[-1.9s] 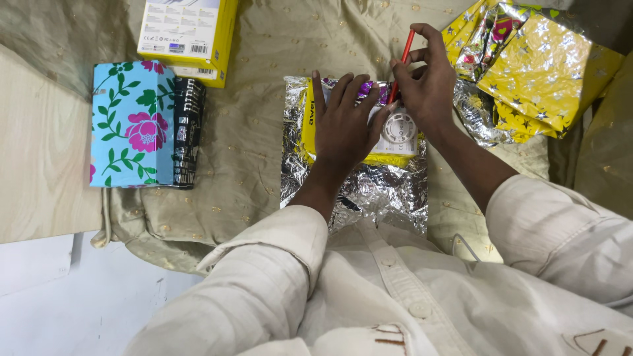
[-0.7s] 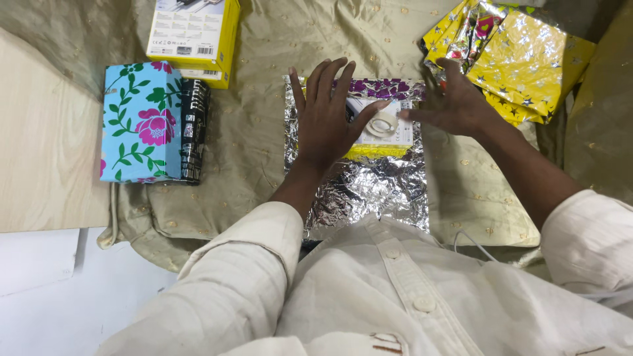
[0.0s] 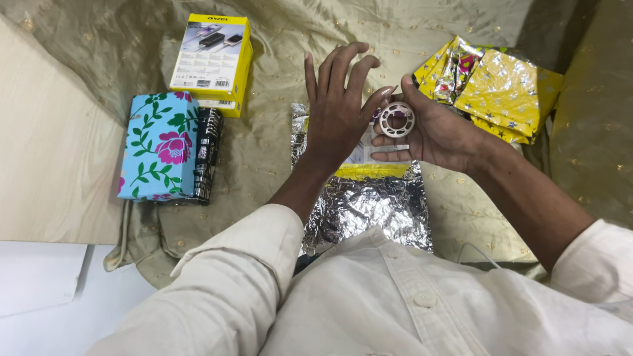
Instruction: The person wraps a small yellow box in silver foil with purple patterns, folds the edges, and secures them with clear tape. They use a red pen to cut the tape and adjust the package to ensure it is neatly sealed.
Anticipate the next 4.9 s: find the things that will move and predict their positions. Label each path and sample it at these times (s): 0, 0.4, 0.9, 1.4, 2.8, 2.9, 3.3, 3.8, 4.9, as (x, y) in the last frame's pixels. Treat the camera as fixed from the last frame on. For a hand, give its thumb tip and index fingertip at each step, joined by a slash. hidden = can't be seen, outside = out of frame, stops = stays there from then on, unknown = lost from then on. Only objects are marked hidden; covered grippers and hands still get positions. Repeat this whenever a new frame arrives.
small yellow box: (364, 148) (364, 148) (364, 148) (365, 151) (372, 152) (372, 154) (365, 159) (357, 179) (357, 179)
silver foil wrap with purple patterns: (362, 180) (362, 180) (362, 180) (365, 186) (384, 179) (385, 179) (384, 182) (380, 189) (383, 196)
clear tape roll with white core: (397, 120) (401, 126) (407, 132) (423, 144) hidden hidden (384, 196) (358, 149) (355, 143)
left hand: (388, 92)/(373, 65) (375, 113)/(367, 101) (373, 124)/(367, 102) (331, 154)/(320, 96) (352, 173)/(332, 128) (350, 174)/(333, 127) (347, 176)/(334, 131) (330, 141)/(328, 124) (339, 105)/(338, 104)
right hand: (406, 78)/(375, 111) (387, 104)/(379, 116) (389, 114)/(387, 123) (406, 124)/(402, 133) (370, 207)/(368, 188) (372, 210)/(370, 191) (370, 202)/(380, 197) (358, 130)/(355, 132) (354, 119)/(345, 126)

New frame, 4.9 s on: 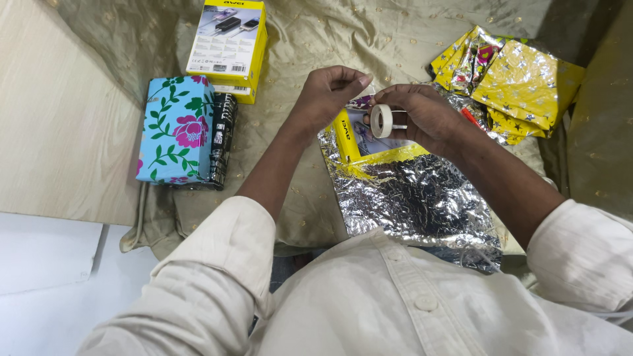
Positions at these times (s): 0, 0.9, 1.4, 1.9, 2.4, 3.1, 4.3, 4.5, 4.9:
clear tape roll with white core: (382, 121) (415, 56) (414, 53) (431, 35) (408, 58) (416, 141) (375, 123) stops
left hand: (368, 80)/(365, 81) (410, 22)/(413, 27) outside outside outside (357, 85)/(344, 63) (368, 154)/(351, 96) (369, 155)/(350, 100) (371, 157)/(349, 102)
right hand: (382, 95)/(372, 103) (430, 21)/(424, 18) (455, 2)/(445, 15) outside (421, 40)/(427, 2) (422, 107)/(417, 100) (358, 112)/(364, 111) stops

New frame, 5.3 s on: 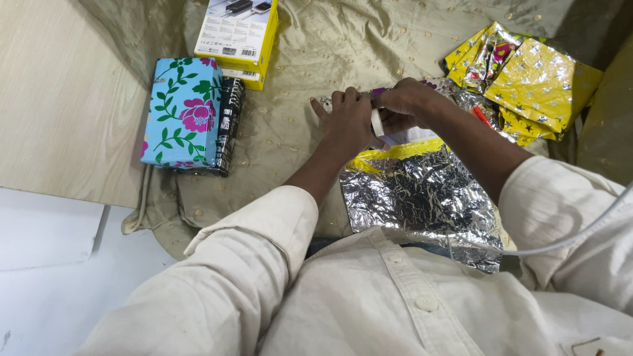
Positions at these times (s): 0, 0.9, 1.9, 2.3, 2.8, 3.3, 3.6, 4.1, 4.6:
small yellow box: (398, 134) (403, 123) (412, 127) stops
clear tape roll with white core: (378, 123) (381, 125) (390, 142) (390, 142) (390, 142) (390, 142) (394, 139) (394, 138) (389, 130)
red pen: (482, 117) (482, 117) (482, 117) (495, 117) (512, 89) (415, 82) (425, 83) (408, 83) (404, 77)
left hand: (384, 154)/(365, 99) (384, 150)/(372, 112) (384, 131)/(372, 113) (384, 128)/(371, 116) (387, 131)/(372, 120) (381, 132)/(371, 121) (385, 131)/(371, 123) (384, 128)/(371, 123) (379, 118)/(370, 118)
right hand: (368, 104)/(377, 111) (380, 109)/(386, 134) (402, 130)/(397, 144) (499, 135)/(512, 121) (508, 121)/(509, 116) (392, 99)/(395, 96) (404, 98)/(406, 95) (391, 103)/(391, 98) (387, 101)/(389, 96)

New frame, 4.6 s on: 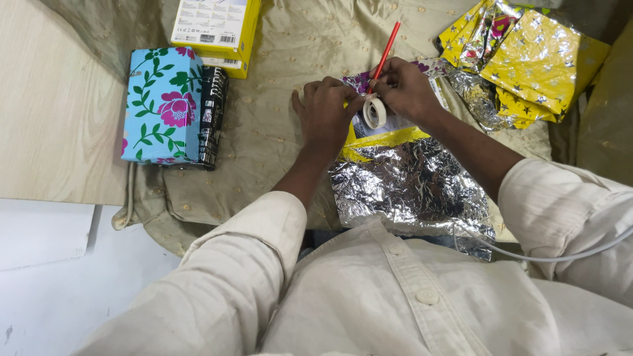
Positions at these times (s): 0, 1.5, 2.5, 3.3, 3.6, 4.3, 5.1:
small yellow box: (392, 117) (399, 128) (391, 119) (387, 114) (411, 120) stops
silver foil wrap with purple patterns: (403, 152) (414, 159) (404, 151) (403, 151) (417, 155) stops
clear tape roll with white core: (374, 113) (382, 108) (379, 130) (379, 130) (381, 104) (449, 95) (442, 115)
red pen: (385, 55) (371, 67) (385, 65) (382, 71) (476, 85) hidden hidden
left hand: (364, 102)/(355, 102) (364, 105)/(355, 105) (370, 112)/(363, 102) (372, 121)/(359, 108) (370, 92)/(360, 84) (428, 73)/(420, 54) (412, 91)/(415, 61)
right hand: (373, 83)/(375, 77) (367, 97)/(366, 49) (366, 103)/(387, 85) (371, 113)/(389, 77) (472, 95)/(479, 94) (431, 77)/(422, 79) (421, 91)/(409, 105)

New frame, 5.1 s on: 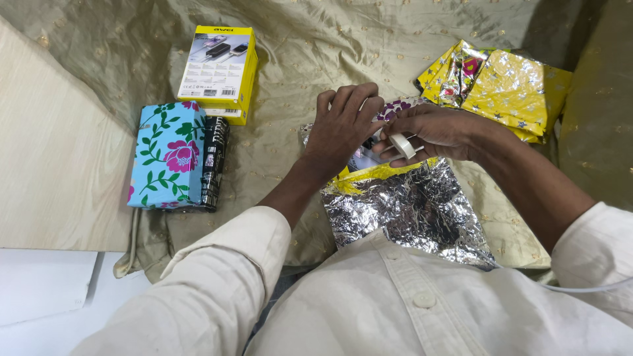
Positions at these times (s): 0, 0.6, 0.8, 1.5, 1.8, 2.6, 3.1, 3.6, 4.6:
small yellow box: (378, 154) (380, 150) (384, 146) (371, 136) (370, 135) (368, 134) (365, 125) (367, 121) hidden
silver foil wrap with purple patterns: (396, 183) (392, 181) (391, 178) (370, 175) (369, 174) (368, 173) (368, 160) (363, 158) (367, 179)
clear tape roll with white core: (403, 146) (449, 151) (428, 165) hidden hidden hidden hidden hidden (368, 228)
left hand: (381, 127)/(379, 103) (379, 166)/(363, 94) (371, 179)/(370, 104) (342, 158)/(370, 90) (342, 157)/(362, 89) (353, 149)/(368, 72) (358, 121)/(357, 85) (354, 119)/(356, 78) (361, 192)/(364, 134)
right hand: (388, 126)/(380, 139) (445, 125)/(431, 133) (404, 163)/(409, 164) (348, 180)/(355, 184) (354, 198)/(343, 164) (362, 199)/(362, 168) (357, 203)/(356, 171) (349, 202)/(347, 171) (360, 234)/(361, 200)

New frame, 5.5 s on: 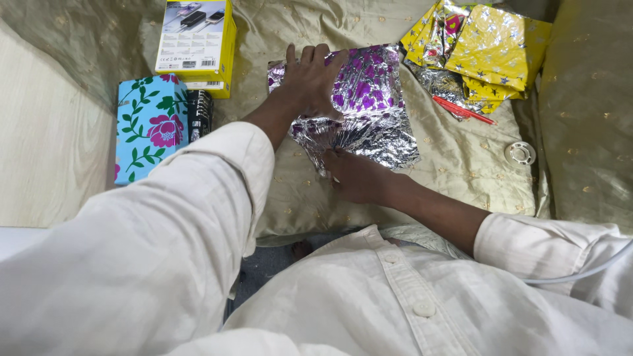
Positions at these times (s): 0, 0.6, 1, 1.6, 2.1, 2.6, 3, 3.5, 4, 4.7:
silver foil wrap with purple patterns: (346, 107) (347, 106) (348, 104) (356, 114) (363, 139) (352, 152) (363, 159) (360, 158) (358, 112) (332, 59)
clear tape roll with white core: (351, 179) (346, 173) (346, 171) (362, 185) (370, 203) (407, 137) (380, 121) (373, 115) (384, 63) hidden
left hand: (338, 123)/(343, 48) (330, 121)/(351, 52) (342, 126)/(353, 51) (336, 103)/(359, 65) (343, 142)/(361, 115) (361, 190)/(368, 148) (352, 190)/(357, 130) (347, 199)/(350, 121) (332, 154)/(362, 71) (331, 43)/(322, 58)
right hand: (337, 183)/(332, 161) (341, 177)/(346, 157) (344, 177)/(348, 160) (350, 190)/(345, 155) (355, 210)/(346, 182) (384, 138)/(399, 126) (376, 159)/(375, 115) (375, 161)/(375, 120) (377, 110)/(383, 69) (355, 102)/(365, 67)

